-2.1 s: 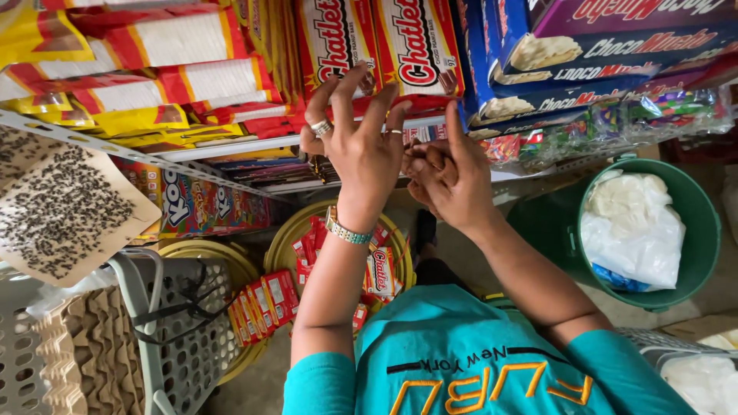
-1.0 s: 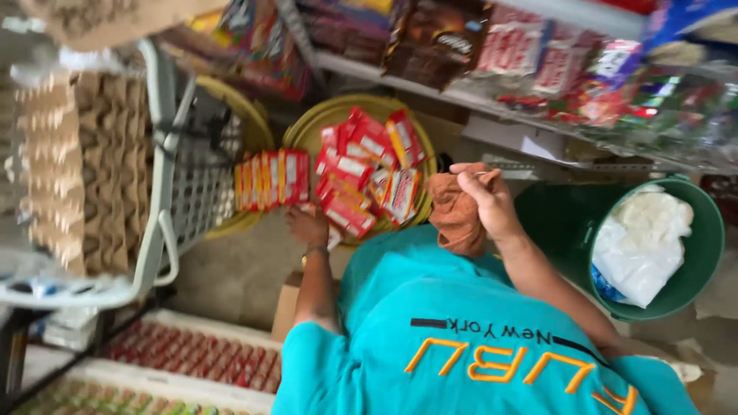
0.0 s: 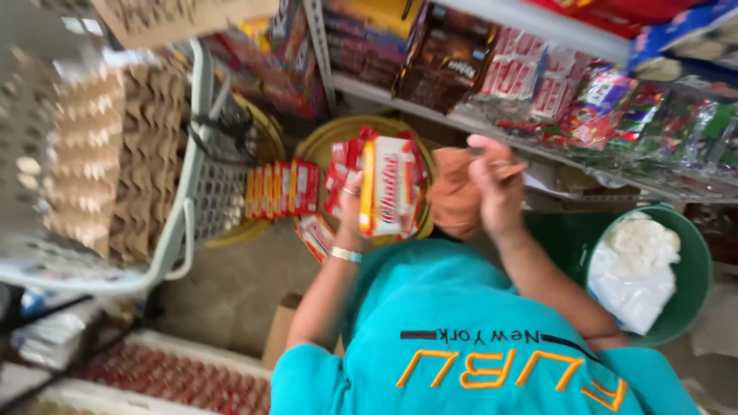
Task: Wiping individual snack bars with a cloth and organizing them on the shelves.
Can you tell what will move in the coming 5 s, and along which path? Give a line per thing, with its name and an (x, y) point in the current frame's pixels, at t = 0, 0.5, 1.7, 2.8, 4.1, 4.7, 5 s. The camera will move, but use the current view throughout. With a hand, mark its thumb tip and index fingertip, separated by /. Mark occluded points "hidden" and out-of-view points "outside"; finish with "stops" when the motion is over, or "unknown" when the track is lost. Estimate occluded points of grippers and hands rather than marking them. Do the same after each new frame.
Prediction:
orange-brown cloth: (459, 190) (474, 157) (539, 191) (504, 243) (517, 241) (513, 226) (499, 192)
red and yellow Chatlet snack pack: (389, 187) (459, 220) (487, 229) (508, 223) (453, 195) (454, 202) (461, 209)
left hand: (354, 172)/(371, 160) (423, 182)/(450, 193) (475, 233)/(476, 171) (489, 234)/(506, 176) (428, 151)/(443, 150) (430, 157)/(442, 155) (441, 155)/(432, 142)
right hand: (477, 162)/(476, 143) (455, 174)/(462, 157) (520, 187)/(524, 176) (487, 254)/(480, 226) (497, 235)/(497, 228) (493, 221)/(487, 214) (493, 178)/(497, 164)

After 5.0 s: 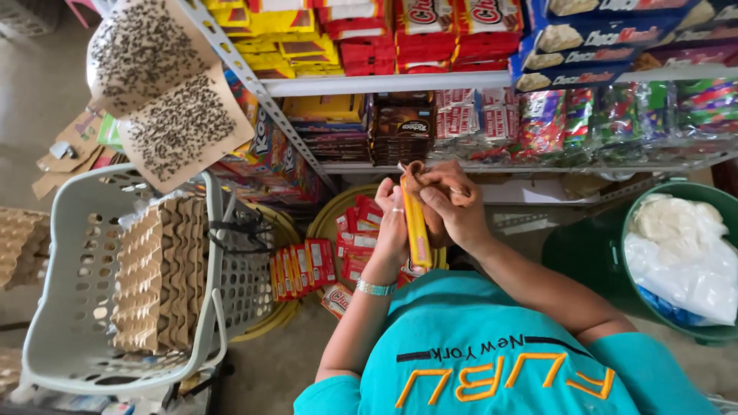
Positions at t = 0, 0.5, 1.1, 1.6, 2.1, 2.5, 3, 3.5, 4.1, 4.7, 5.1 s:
orange-brown cloth: (431, 198) (422, 226) (409, 239) (427, 193) (426, 220) (420, 259) (447, 200) (439, 203) (446, 197) (441, 198) (452, 253)
red and yellow Chatlet snack pack: (416, 224) (394, 207) (386, 207) (414, 237) (415, 221) (393, 204) (407, 222) (409, 225) (408, 223) (405, 234) (399, 233)
left hand: (392, 187)/(388, 182) (376, 185)/(387, 172) (345, 185)/(382, 176) (395, 206)/(412, 196) (379, 204)/(409, 192) (352, 190)/(384, 171) (415, 249)/(405, 202) (417, 247)/(415, 194) (414, 250)/(409, 197) (377, 208)/(378, 209) (368, 195)/(379, 181)
right hand: (422, 189)/(423, 178) (403, 219)/(409, 212) (387, 242)/(392, 230) (411, 195)/(418, 191) (407, 223)/(408, 207) (402, 263)/(402, 246) (428, 202)/(430, 191) (424, 202)/(423, 198) (431, 198)/(436, 193) (423, 199)/(426, 191) (428, 248)/(429, 239)

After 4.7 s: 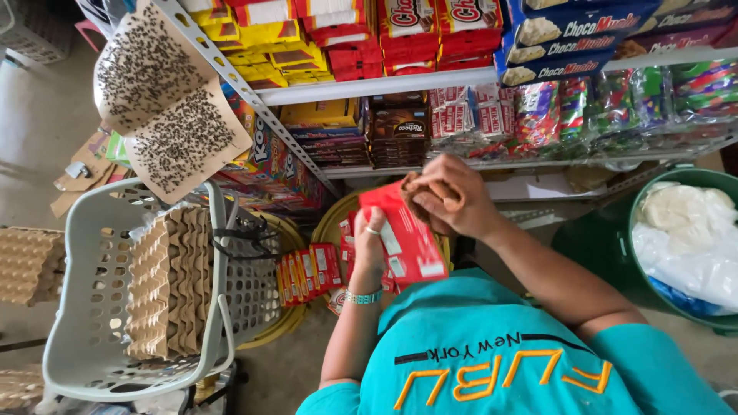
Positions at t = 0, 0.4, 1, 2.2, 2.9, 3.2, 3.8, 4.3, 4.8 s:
orange-brown cloth: (429, 196) (441, 250) (452, 234) (454, 216) (438, 223) (432, 222) (421, 200) (450, 236) (462, 200)
red and yellow Chatlet snack pack: (402, 233) (392, 232) (377, 210) (415, 204) (408, 219) (406, 211) (414, 225) (404, 203) (410, 203)
left hand: (373, 209)/(375, 210) (360, 196)/(371, 182) (337, 193)/(343, 188) (389, 186)/(386, 185) (387, 199)/(401, 186) (398, 204)/(398, 186) (372, 204)/(394, 179) (356, 197)/(382, 180) (379, 202)/(409, 191)
right hand: (412, 197)/(415, 189) (418, 245)/(419, 236) (435, 235)/(436, 225) (436, 216)/(435, 208) (428, 223)/(417, 213) (419, 230)/(414, 213) (406, 208)/(404, 195) (427, 228)/(434, 223) (443, 201)/(443, 198)

